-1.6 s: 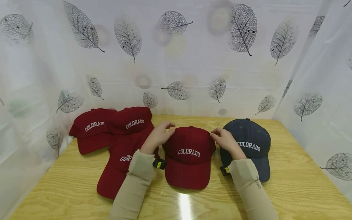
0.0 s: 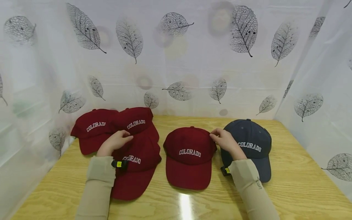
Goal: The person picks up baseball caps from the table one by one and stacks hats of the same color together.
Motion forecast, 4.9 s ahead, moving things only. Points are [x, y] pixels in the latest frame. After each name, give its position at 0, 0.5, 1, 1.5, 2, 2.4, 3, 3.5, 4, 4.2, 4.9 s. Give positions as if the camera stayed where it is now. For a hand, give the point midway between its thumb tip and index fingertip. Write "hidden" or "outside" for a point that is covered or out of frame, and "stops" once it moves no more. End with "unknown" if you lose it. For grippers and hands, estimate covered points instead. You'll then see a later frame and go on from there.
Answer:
red Colorado baseball cap: [135, 164] [137, 165] [142, 163] [155, 149] [175, 143] [186, 146] [191, 157] [192, 148] [190, 146] [190, 146] [191, 150]
left hand: [130, 137] [130, 140] [134, 131] [138, 119] [154, 115] [159, 119] [167, 132] [167, 125] [161, 118] [162, 119] [166, 129]
right hand: [210, 135] [210, 135] [209, 134] [202, 132] [195, 133] [207, 130] [211, 128] [217, 124] [214, 129] [214, 130] [213, 133]

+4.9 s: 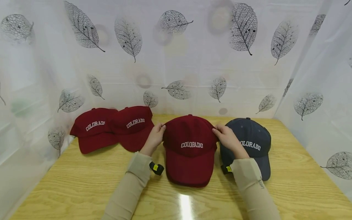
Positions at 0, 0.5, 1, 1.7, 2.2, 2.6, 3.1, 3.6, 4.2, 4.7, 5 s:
red Colorado baseball cap: [190, 149] [190, 152] [190, 154] [189, 156] [190, 162] [189, 162] [189, 164] [188, 153] stops
left hand: [166, 128] [166, 135] [166, 138] [166, 139] [167, 150] [168, 150] [168, 145] [164, 136] [170, 150] [171, 153] [170, 160]
right hand: [213, 132] [212, 136] [212, 141] [214, 141] [209, 153] [208, 148] [210, 148] [210, 139] [209, 147] [205, 158] [205, 160]

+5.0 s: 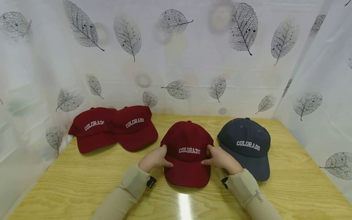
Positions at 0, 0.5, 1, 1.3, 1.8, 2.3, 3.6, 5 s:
left hand: [170, 160] [169, 159] [168, 159] [170, 154] [176, 143] [172, 146] [155, 141] [143, 140]
right hand: [205, 160] [203, 157] [201, 158] [202, 152] [194, 141] [199, 146] stops

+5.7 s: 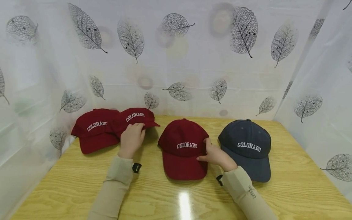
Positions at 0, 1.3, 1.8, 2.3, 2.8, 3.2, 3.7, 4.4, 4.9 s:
red Colorado baseball cap: [136, 121] [157, 108] [174, 115] [185, 121] [185, 133] [184, 140] [185, 145] [184, 147] [186, 148]
left hand: [144, 128] [135, 114] [149, 119] [175, 124] [186, 144] [187, 161] [188, 170] [188, 174] [170, 154]
right hand: [201, 150] [200, 150] [200, 149] [201, 148] [209, 151] [212, 148] [210, 149] [209, 151] [204, 155]

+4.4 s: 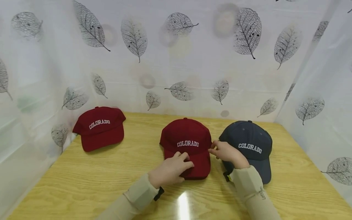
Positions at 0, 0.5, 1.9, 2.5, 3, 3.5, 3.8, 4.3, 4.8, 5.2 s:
left hand: [189, 174] [171, 154] [169, 151] [166, 151] [165, 150] [158, 149] [145, 144] [121, 141] [111, 141] [107, 140]
right hand: [210, 152] [206, 155] [201, 160] [198, 159] [196, 157] stops

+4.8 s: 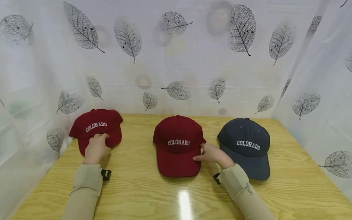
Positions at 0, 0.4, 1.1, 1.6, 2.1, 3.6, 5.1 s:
red Colorado baseball cap: [97, 130] [97, 129] [98, 127] [103, 126] [117, 123] [174, 116] [178, 144]
left hand: [108, 143] [104, 142] [105, 136] [104, 129] [104, 123] [170, 126] [178, 168]
right hand: [196, 155] [196, 155] [195, 155] [195, 155] [195, 155] [195, 155] [202, 152]

